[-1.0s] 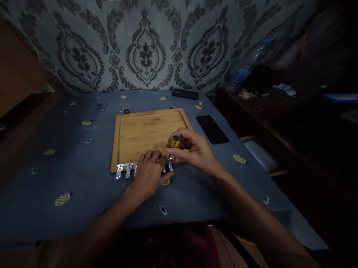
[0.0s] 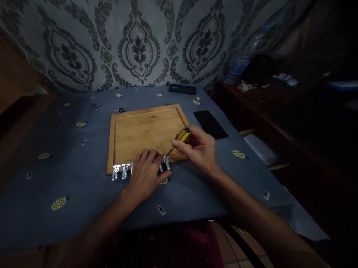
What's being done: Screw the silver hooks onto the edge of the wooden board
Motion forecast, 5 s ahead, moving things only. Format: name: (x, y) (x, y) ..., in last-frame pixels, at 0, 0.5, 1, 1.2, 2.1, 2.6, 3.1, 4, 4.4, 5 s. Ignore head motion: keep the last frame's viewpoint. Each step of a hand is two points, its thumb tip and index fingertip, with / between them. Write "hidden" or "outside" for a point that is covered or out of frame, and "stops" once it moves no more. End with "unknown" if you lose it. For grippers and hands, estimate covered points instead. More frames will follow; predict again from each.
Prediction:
yellow and black screwdriver: (178, 141) (178, 141) (176, 144) (186, 136) (177, 145) (181, 141) (183, 138) (178, 141) stops
right hand: (168, 141)/(182, 144) (168, 144)/(176, 142) (167, 146)/(180, 146) (173, 136)/(185, 140) (170, 147)/(169, 146) (171, 143)/(181, 145) (172, 142)/(182, 145) (172, 147)/(179, 150) (172, 145)/(184, 150) (172, 142)/(182, 147)

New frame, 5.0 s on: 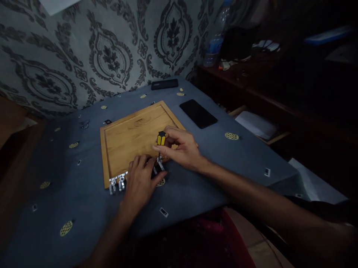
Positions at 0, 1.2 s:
right hand: (152, 146)/(165, 148) (150, 152)/(167, 154)

